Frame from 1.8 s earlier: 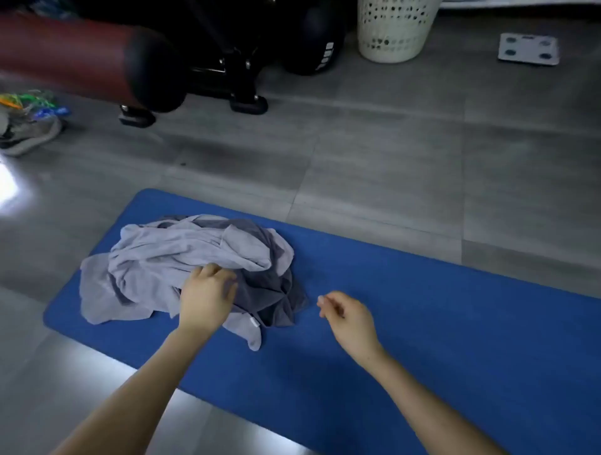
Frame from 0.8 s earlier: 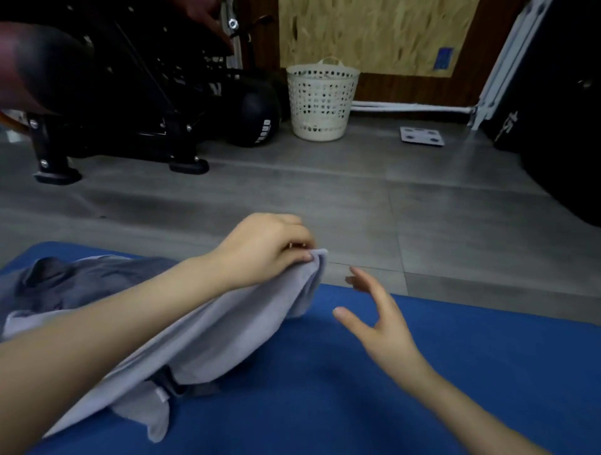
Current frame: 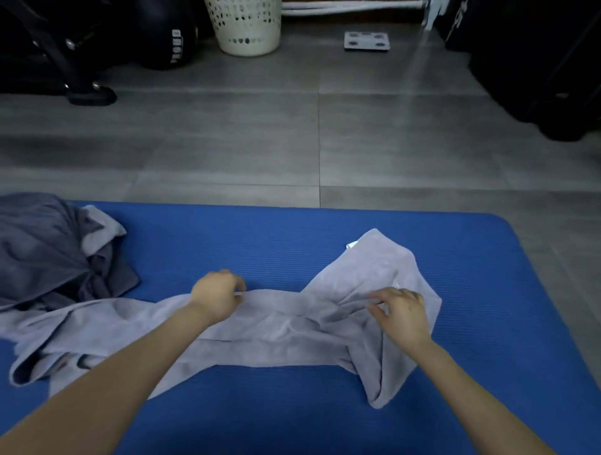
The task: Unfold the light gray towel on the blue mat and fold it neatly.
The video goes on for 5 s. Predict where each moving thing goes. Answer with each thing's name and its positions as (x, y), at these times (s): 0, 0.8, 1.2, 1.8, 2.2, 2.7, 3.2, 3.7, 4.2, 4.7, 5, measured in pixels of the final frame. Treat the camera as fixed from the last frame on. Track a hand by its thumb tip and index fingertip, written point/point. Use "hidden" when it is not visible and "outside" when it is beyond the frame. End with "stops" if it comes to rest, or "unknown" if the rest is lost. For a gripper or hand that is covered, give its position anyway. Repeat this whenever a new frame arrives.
light gray towel: (254, 330) (274, 304) (271, 301) (267, 312) (256, 305) (204, 389) (261, 342) (285, 304) (319, 315) (317, 315) (325, 302)
left hand: (241, 291)/(244, 284) (290, 261)/(294, 252) (169, 300)/(160, 285) (153, 295)/(155, 292) (159, 260)/(152, 260) (99, 299)/(114, 273) (113, 224)/(117, 223) (256, 228)/(265, 218) (397, 287)/(408, 274) (356, 294)/(353, 302) (351, 281)/(349, 286)
right hand: (368, 304)/(369, 304) (389, 267)/(387, 261) (301, 299)/(304, 278) (306, 259)/(310, 262) (321, 261)/(324, 251) (362, 326)/(372, 306) (359, 243)/(360, 239) (406, 280)/(423, 272) (428, 328)/(429, 334) (418, 316)/(424, 326) (475, 287)/(474, 289)

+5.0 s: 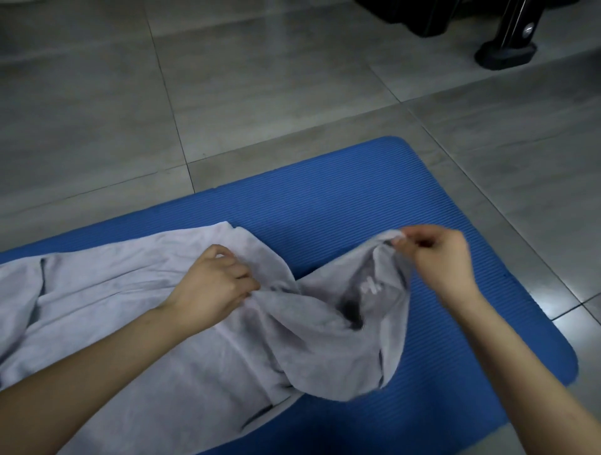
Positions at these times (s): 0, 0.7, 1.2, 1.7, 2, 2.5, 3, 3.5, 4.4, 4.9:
light gray towel: (202, 349) (179, 303) (192, 311) (213, 311) (221, 303) (224, 298) (221, 313) (231, 320) (254, 335) (258, 313)
left hand: (247, 285)/(250, 290) (288, 281)/(283, 267) (301, 294)/(298, 262) (341, 279)/(322, 248) (323, 276)/(314, 252) (322, 274)/(313, 248) (333, 309)/(318, 294) (243, 419)/(232, 405) (176, 378)/(184, 356) (83, 273)/(93, 258)
right hand: (390, 236)/(389, 238) (376, 237)/(392, 233) (470, 303)/(455, 286) (404, 232)/(409, 223) (365, 195)/(370, 180) (408, 185)/(420, 171) (443, 289)/(436, 298) (363, 372)/(359, 362) (295, 380)/(298, 381) (221, 237)/(227, 224)

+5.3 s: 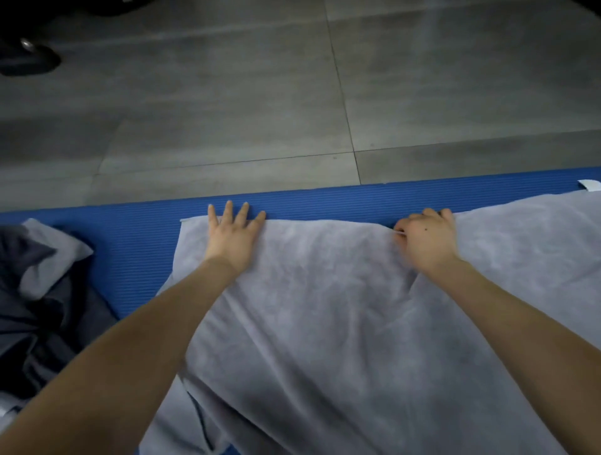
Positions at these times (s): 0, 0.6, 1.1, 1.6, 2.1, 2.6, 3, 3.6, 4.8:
light gray towel: (413, 328) (406, 339) (419, 355) (426, 370) (404, 399) (400, 369) (387, 348) (375, 338) (382, 332)
left hand: (249, 235)/(262, 205) (223, 247)/(212, 232) outside/(176, 452) outside (125, 434)/(124, 430) (162, 360)/(170, 351) (142, 263)/(134, 282) (157, 234)/(150, 229) (557, 409)/(562, 373)
right hand: (402, 225)/(401, 230) (361, 238)/(363, 232) outside/(304, 448) outside outside (289, 384)/(297, 347) (265, 339)/(272, 304) (260, 324)/(263, 289) outside

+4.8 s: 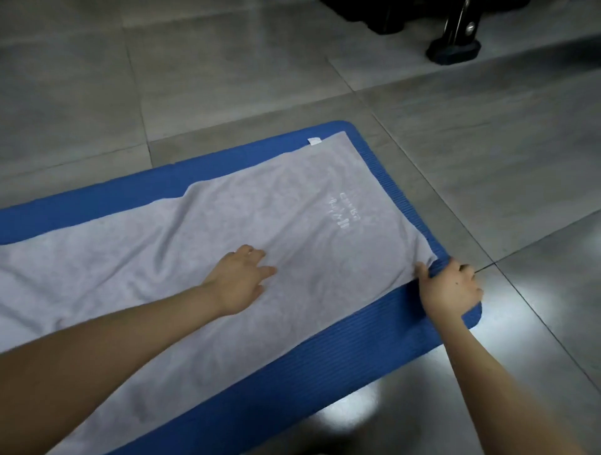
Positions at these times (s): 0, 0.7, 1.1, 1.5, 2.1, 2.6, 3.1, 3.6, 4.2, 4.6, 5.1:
light gray towel: (174, 277) (185, 282) (182, 291) (175, 294) (174, 295) (175, 293) (134, 302) outside (15, 359) (12, 355) (31, 353)
left hand: (269, 281)/(280, 259) (325, 283)/(324, 286) (300, 288)/(303, 286) (268, 281)/(271, 277) (260, 275)/(260, 268) (262, 279)/(263, 272) (127, 336)/(139, 329) outside outside outside outside
right hand: (421, 264)/(448, 271) (400, 259)/(406, 261) (319, 272)/(322, 283) (274, 179)/(287, 173) (321, 185)/(311, 169) (301, 168)/(312, 178) (197, 124)/(205, 153) outside outside outside outside

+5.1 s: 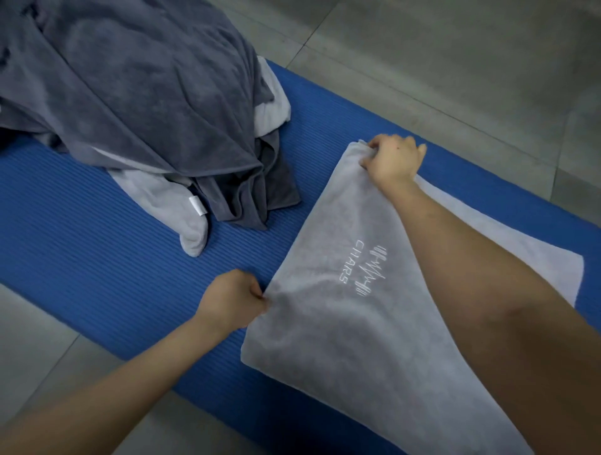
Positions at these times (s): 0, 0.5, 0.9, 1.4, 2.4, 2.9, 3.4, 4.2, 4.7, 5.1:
light gray towel: (399, 305) (404, 312) (411, 313) (405, 310) (423, 305) (439, 328) (401, 304) (375, 289) (347, 281) (350, 273)
left hand: (265, 297)/(256, 305) (333, 276)/(329, 270) (379, 290)/(386, 260) (400, 242)/(390, 213) (409, 375)/(414, 347) (412, 383)/(408, 358) (361, 324)/(366, 332) (364, 338)/(361, 341) (256, 309)/(252, 310) (325, 338)/(326, 312)
right hand: (368, 153)/(371, 145) (471, 288)/(482, 268) (521, 412)/(550, 398) (569, 268)/(580, 286) outside/(553, 445) outside (404, 357)/(402, 340) (452, 211)/(451, 216) (358, 183)/(360, 176) (445, 220)/(460, 228)

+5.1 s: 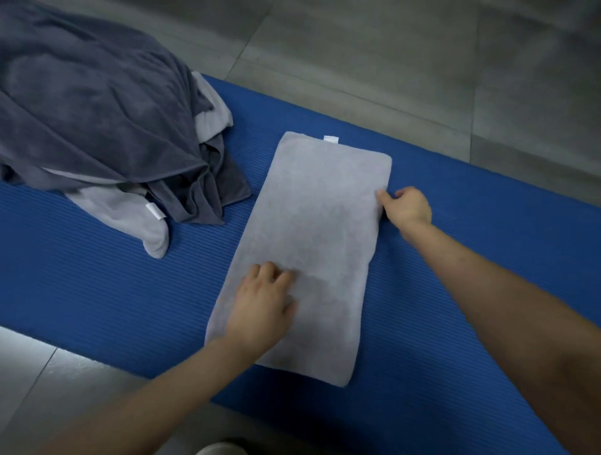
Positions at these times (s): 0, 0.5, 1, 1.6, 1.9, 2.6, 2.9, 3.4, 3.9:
light gray towel: (305, 249) (351, 260) (414, 291) (421, 332) (433, 321) (427, 298) (407, 294) (447, 291) (507, 244)
left hand: (288, 306)/(287, 284) (317, 311)/(336, 281) (358, 342)/(350, 329) (297, 331)/(320, 339) (323, 260)/(332, 258) (385, 272)/(390, 264) (402, 335)/(410, 299) (455, 293)/(458, 264) (538, 207)/(505, 203)
right hand: (380, 190)/(396, 196) (456, 255)/(466, 263) (519, 384)/(519, 376) (546, 446)/(531, 434) (568, 367)/(574, 365) (521, 319)/(517, 310) (431, 347)/(438, 318) (480, 277)/(465, 271) (600, 234)/(506, 240)

